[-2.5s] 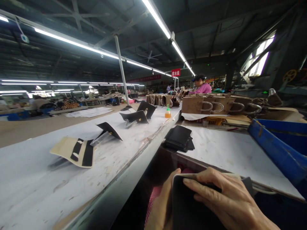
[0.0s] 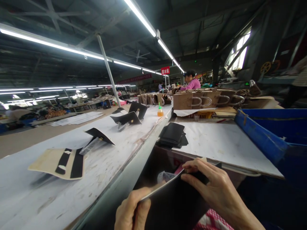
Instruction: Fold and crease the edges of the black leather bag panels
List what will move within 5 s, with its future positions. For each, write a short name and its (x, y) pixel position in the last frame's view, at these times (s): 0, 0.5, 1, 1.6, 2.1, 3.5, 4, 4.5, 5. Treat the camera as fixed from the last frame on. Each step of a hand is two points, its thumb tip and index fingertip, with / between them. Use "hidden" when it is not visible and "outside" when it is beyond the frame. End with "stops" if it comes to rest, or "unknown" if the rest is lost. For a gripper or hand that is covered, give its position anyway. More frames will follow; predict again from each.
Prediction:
black leather panel with beige backing and clasp: (175, 203) (181, 203) (185, 190) (173, 176) (187, 192) (192, 196) (195, 198) (194, 203) (190, 206)
right hand: (182, 171)/(183, 169) (184, 171)/(177, 172) (169, 172)/(170, 178) (198, 162)/(198, 163) (204, 159)/(207, 165) (199, 171)/(204, 179) (200, 171)/(207, 181) (196, 179)/(204, 192) (199, 179)/(191, 187)

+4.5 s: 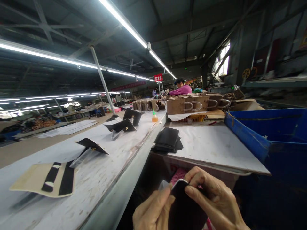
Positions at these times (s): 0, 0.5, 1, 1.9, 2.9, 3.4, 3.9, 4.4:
black leather panel with beige backing and clasp: (185, 208) (181, 211) (173, 201) (173, 203) (175, 206) (174, 201) hidden hidden
left hand: (169, 194)/(174, 185) (160, 178)/(164, 188) (146, 192)/(159, 172) (158, 185)/(160, 200) unknown
right hand: (186, 182)/(194, 195) (188, 183)/(182, 192) (175, 184)/(179, 186) (167, 181)/(168, 184) (157, 189)/(161, 188) (191, 199)/(190, 194) unknown

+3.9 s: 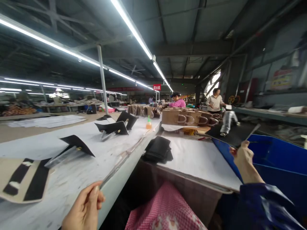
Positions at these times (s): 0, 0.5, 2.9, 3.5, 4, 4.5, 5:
beige-backed panel with black strips: (20, 179) (20, 179) outside (150, 183) (153, 195) (157, 194) (157, 193)
plain black leather panel: (158, 147) (158, 147) hidden (164, 212) (171, 217) (173, 221) (173, 220)
left hand: (99, 187)/(100, 186) (113, 188)/(116, 188) outside (125, 190)/(122, 183) (147, 195)/(148, 181) (155, 206)/(158, 186) (158, 204)/(159, 186)

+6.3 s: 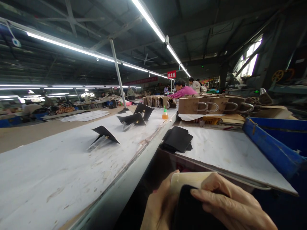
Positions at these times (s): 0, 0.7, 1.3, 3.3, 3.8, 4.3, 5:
beige-backed panel with black strips: (185, 181) (182, 182) (181, 183) (167, 185) (165, 191) (165, 178) (209, 168)
plain black leather panel: (197, 211) (194, 210) (195, 211) (178, 208) (179, 209) (179, 206) (193, 205)
left hand: (176, 189)/(178, 174) (183, 199)/(186, 178) (178, 192)/(185, 177) unknown
right hand: (200, 191)/(194, 195) (197, 193)/(185, 185) (196, 190)/(183, 181) (194, 175)/(188, 171) (193, 175)/(184, 174) (192, 174)/(187, 178) (185, 179)/(183, 184)

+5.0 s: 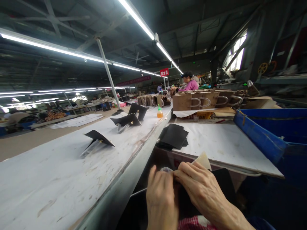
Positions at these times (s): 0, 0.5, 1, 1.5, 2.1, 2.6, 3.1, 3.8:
beige-backed panel with black strips: (201, 163) (177, 151) (186, 159) (189, 157) (188, 165) (190, 164) (190, 172) (193, 173)
plain black leather panel: (187, 201) (176, 179) (193, 185) (200, 190) (201, 193) (200, 197) (203, 199) (202, 202)
left hand: (171, 179)/(175, 175) (152, 174)/(154, 171) (164, 178)/(170, 171) (170, 179)/(177, 172) (175, 181)/(185, 176) (174, 184)/(184, 176) (176, 185)/(185, 179) (187, 173)/(196, 177)
right hand: (178, 177)/(177, 182) (199, 160)/(201, 158) (205, 158)/(208, 164) (203, 156)/(207, 164) (201, 159)/(207, 172) (202, 167)/(209, 176) (207, 167)/(213, 182) (199, 173)/(208, 186)

